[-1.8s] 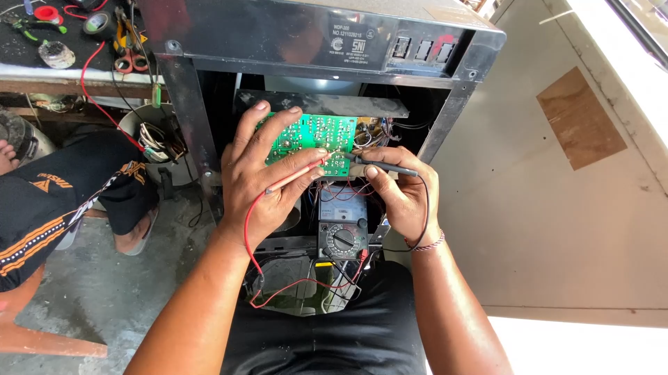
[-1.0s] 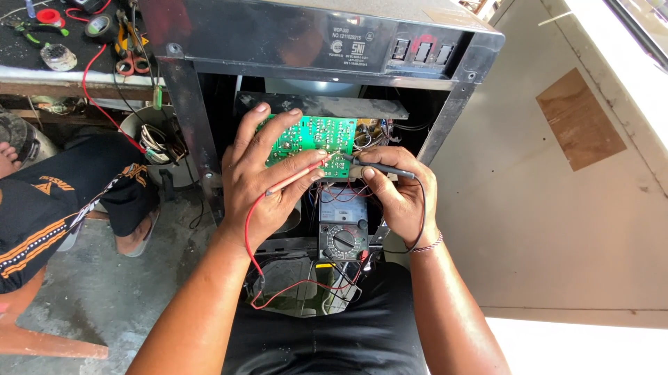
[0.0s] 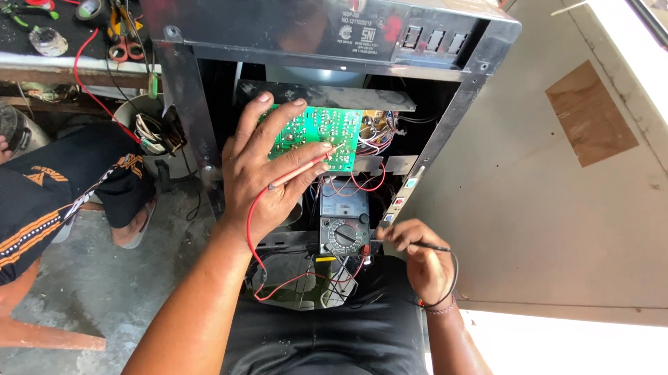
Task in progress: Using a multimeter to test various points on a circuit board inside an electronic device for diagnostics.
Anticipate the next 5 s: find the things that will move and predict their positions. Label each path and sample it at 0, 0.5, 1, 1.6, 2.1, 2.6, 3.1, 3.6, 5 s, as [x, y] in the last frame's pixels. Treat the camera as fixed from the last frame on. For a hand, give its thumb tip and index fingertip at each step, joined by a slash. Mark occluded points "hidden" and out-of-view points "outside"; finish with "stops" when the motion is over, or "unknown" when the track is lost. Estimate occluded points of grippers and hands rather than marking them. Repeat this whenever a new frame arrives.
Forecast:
black multimeter probe: [420, 244] [381, 253] [383, 257] [388, 245] [391, 244] [391, 245] [411, 250] [437, 204] [395, 158]
right hand: [412, 248]/[400, 252] [360, 256]/[371, 254] [366, 251]/[366, 246] [369, 245]/[355, 262] [365, 246]/[375, 266] [365, 244]/[359, 252] [395, 245]/[384, 257] [419, 190]/[422, 180] [359, 155]/[360, 147]

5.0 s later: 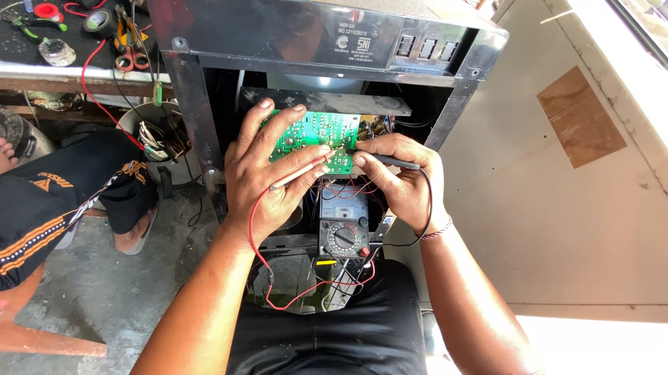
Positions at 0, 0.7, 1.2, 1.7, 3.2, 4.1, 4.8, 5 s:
right hand: [357, 157]/[358, 150] [368, 154]/[372, 142] [364, 155]/[366, 144] stops

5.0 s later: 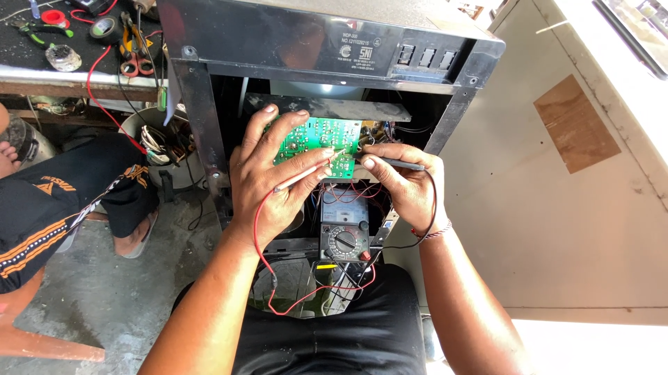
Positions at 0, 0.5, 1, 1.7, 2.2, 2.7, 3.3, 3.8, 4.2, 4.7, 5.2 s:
red multimeter probe: [303, 174] [303, 174] [303, 174] [299, 176] [301, 176] [302, 175] [300, 175] [288, 175] [284, 172] stops
black multimeter probe: [395, 162] [395, 162] [395, 161] [402, 162] [397, 159] [395, 160] [403, 184] [394, 183] [381, 184] stops
left hand: [324, 161]/[331, 154] [325, 161]/[331, 154] [325, 162]/[332, 153] [324, 165]/[329, 154] [325, 165]/[330, 159] [326, 163]/[330, 157] [327, 164]/[329, 158] [314, 165]/[315, 160] [307, 161]/[309, 152] [303, 162]/[304, 148] [303, 162]/[304, 148]
right hand: [365, 161]/[365, 151] [364, 161]/[366, 152] [365, 161]/[365, 151] [372, 157]/[373, 148] [366, 158]/[368, 146] [365, 158]/[366, 148] [375, 175]/[380, 166] [364, 176]/[383, 172] [351, 175]/[362, 172] stops

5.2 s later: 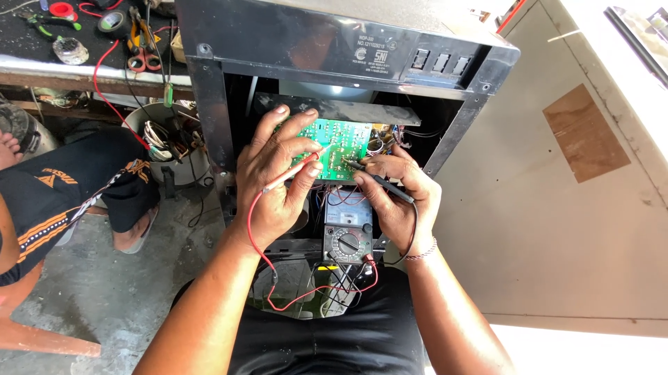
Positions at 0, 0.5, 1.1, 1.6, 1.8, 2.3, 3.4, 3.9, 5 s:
black multimeter probe: [387, 185] [377, 200] [359, 206] [346, 208] [345, 208] [343, 209] [345, 207] [359, 207] [377, 198]
left hand: [314, 164]/[314, 150] [314, 164]/[313, 150] [315, 164]/[313, 149] [315, 164]/[313, 150] [315, 163]/[313, 151] [315, 164]/[313, 151] [314, 162]/[314, 153] [317, 164]/[317, 155] [326, 165]/[328, 160]
right hand: [358, 177]/[369, 173] [349, 187]/[365, 184] [341, 185]/[358, 193] [336, 183]/[351, 193] [335, 180]/[349, 193] [334, 181]/[346, 193] [336, 178]/[345, 190] [342, 186]/[354, 193] [355, 183]/[371, 188]

